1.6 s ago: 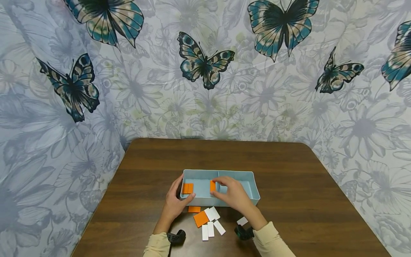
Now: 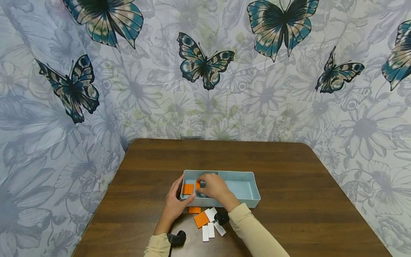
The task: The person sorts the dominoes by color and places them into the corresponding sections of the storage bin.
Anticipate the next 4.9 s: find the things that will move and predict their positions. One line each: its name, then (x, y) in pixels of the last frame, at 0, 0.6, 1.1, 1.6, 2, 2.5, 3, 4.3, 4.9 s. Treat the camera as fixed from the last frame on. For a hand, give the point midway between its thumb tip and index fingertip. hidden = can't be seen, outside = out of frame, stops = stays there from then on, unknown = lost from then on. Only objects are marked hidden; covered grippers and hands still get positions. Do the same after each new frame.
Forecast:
orange domino: (195, 210) (195, 210) (195, 210) (195, 210) (195, 210) (195, 210) (195, 210) (199, 211) (212, 211)
right hand: (195, 188) (195, 191) (194, 191) (194, 187) (201, 185) (205, 190) (202, 204) (202, 217) (214, 217)

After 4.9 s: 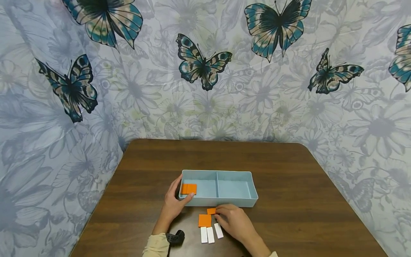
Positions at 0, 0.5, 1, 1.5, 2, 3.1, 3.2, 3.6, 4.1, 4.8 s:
orange domino: (212, 211) (214, 212) (215, 214) (214, 216) (218, 216) (217, 214) (216, 213) (214, 207) (213, 195) (207, 188)
right hand: (214, 217) (216, 218) (217, 218) (213, 220) (217, 219) (216, 217) (216, 216) (214, 211) (211, 199) (205, 190)

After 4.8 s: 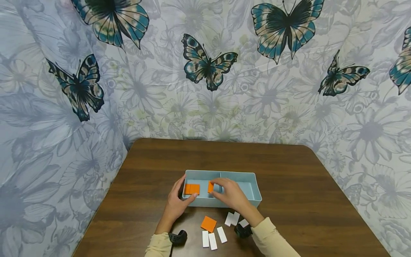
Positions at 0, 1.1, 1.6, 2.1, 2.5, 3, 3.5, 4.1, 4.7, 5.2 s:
orange domino: (211, 187) (206, 187) (205, 188) stops
right hand: (210, 190) (204, 189) (204, 193) (201, 194) (201, 193) (201, 193) (199, 188) (203, 187) (208, 217) (208, 222)

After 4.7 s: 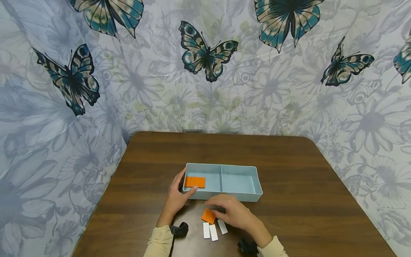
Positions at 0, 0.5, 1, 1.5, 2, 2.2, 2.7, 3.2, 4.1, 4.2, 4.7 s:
pair of orange dominoes: (209, 216) (209, 217) (209, 215) (210, 213) (211, 210) (210, 206) (212, 191) (209, 181) stops
right hand: (208, 211) (208, 216) (206, 216) (207, 215) (207, 213) (208, 210) (209, 194) (207, 183) (206, 182) (206, 182) (207, 186)

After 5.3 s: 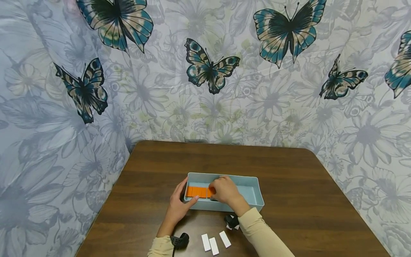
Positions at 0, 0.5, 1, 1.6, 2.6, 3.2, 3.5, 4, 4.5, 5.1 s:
left hand: (193, 188) (193, 188) (193, 188) (193, 187) (193, 188) (193, 188) (193, 188) (191, 186) (197, 189) (232, 218)
right hand: (210, 197) (210, 196) (209, 195) (211, 188) (253, 212) (261, 195) (257, 188) (253, 189) stops

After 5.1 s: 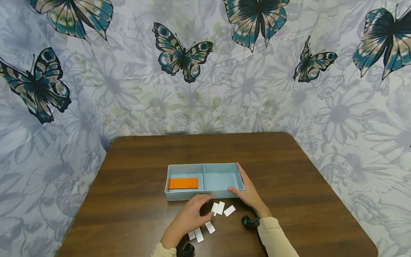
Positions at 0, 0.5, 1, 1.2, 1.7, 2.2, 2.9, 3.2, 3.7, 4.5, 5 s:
white domino: (215, 209) (215, 209) (214, 209) (214, 208) (212, 202) (212, 181) (221, 175) (225, 176) (229, 177) (233, 179) (233, 179)
left hand: (213, 206) (216, 210) (215, 209) (215, 209) (213, 204) (213, 183) (223, 178) (227, 178) (230, 180) (234, 181) (235, 181)

